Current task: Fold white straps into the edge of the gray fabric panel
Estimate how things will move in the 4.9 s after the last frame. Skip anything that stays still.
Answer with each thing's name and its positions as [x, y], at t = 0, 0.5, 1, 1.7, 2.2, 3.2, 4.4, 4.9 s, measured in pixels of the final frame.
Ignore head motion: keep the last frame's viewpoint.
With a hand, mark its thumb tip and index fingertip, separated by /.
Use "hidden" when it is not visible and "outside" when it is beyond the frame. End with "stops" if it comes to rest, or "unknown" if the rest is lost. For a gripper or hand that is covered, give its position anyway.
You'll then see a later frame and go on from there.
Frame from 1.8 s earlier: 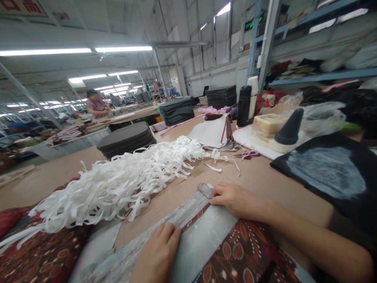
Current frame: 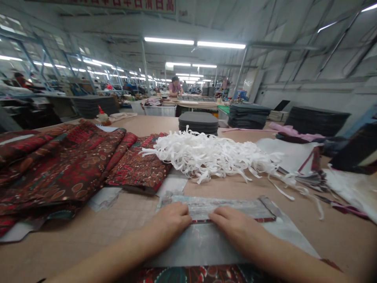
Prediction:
gray fabric panel with brown floral edge: [212, 234] [211, 232] [204, 228] [203, 232] [201, 234] [200, 234] [198, 232] [205, 228]
left hand: [189, 223]/[188, 227] [183, 222]/[179, 225] [191, 274]/[199, 266] [166, 224]/[172, 216] [163, 217]/[171, 213] [162, 221]/[173, 208] [162, 235]/[166, 231] [158, 231]/[169, 228]
right hand: [220, 224]/[210, 224] [209, 222]/[203, 230] [187, 217]/[183, 226] [179, 225]/[174, 225] [177, 221]/[168, 224] [204, 221]/[192, 223] [168, 213]/[167, 218] [177, 229]/[176, 231]

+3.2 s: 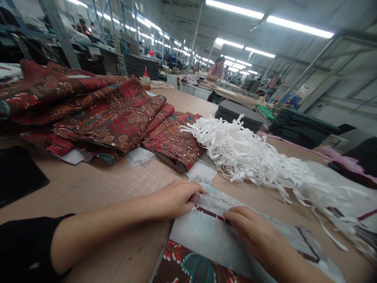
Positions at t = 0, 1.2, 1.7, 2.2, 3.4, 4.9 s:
gray fabric panel with brown floral edge: [233, 236] [229, 232] [239, 232] [246, 232] [258, 232] [250, 236]
left hand: [192, 202]/[204, 195] [190, 216]/[193, 213] [187, 210]/[195, 211] unknown
right hand: [238, 224]/[223, 220] [196, 196]/[194, 201] [207, 218]/[204, 219] [331, 265]/[315, 258] [323, 255]/[321, 254] [279, 246]/[276, 249]

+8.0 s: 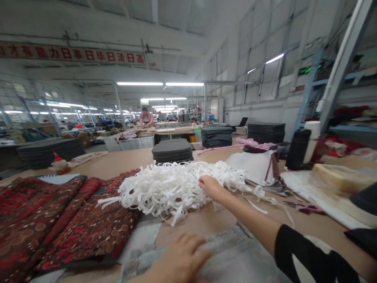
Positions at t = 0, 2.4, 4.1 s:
gray fabric panel with red floral edge: [212, 263] [206, 268] outside
white strap: hidden [220, 259] [183, 282]
left hand: [205, 282]/[212, 259] [176, 279]/[181, 265] outside
right hand: [196, 182]/[198, 182] [229, 188]/[227, 191] unknown

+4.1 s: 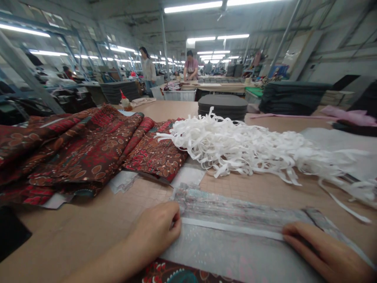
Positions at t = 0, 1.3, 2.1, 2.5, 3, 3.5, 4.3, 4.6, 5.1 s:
gray fabric panel with red floral edge: [230, 240] [245, 233] [249, 229] [248, 229] [247, 232] [249, 231] [266, 240] [258, 234] [256, 232]
white strap: [229, 228] [245, 229] [256, 230] [255, 229] [249, 228] [247, 228] [323, 238] hidden hidden
left hand: [175, 220]/[178, 222] [212, 232]/[219, 238] [244, 238]/[265, 240] [243, 239]/[264, 240] [235, 240]/[244, 238] [246, 238]/[248, 246] [330, 246]/[318, 239] [320, 245]/[319, 247] [281, 240]/[287, 243]

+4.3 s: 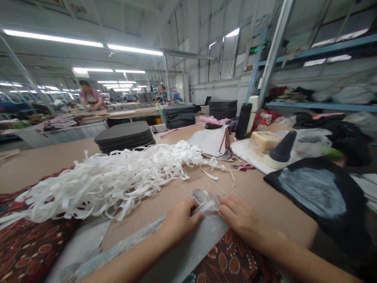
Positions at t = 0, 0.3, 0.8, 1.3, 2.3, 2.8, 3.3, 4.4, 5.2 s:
gray fabric panel with red floral edge: [168, 248] [163, 247] [161, 247] [162, 248] [147, 268] [145, 271] outside outside outside
left hand: [201, 213]/[198, 212] [199, 217]/[201, 217] [179, 236]/[187, 232] [153, 257]/[169, 245] outside outside outside outside outside
right hand: [223, 213]/[218, 214] [213, 209]/[208, 214] [212, 215]/[203, 216] [192, 230]/[186, 232] [169, 254]/[167, 258] outside outside outside outside

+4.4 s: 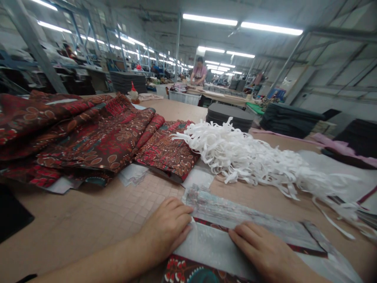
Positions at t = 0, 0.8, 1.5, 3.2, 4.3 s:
gray fabric panel with red floral edge: [239, 237] [241, 240] [237, 239] [252, 238] [269, 243]
left hand: [191, 224]/[193, 226] [190, 223]/[190, 225] [184, 219]/[184, 215] unknown
right hand: [243, 250]/[226, 237] [221, 229]/[213, 228] [204, 212]/[197, 217] [333, 261]/[317, 258] [334, 251]/[333, 252]

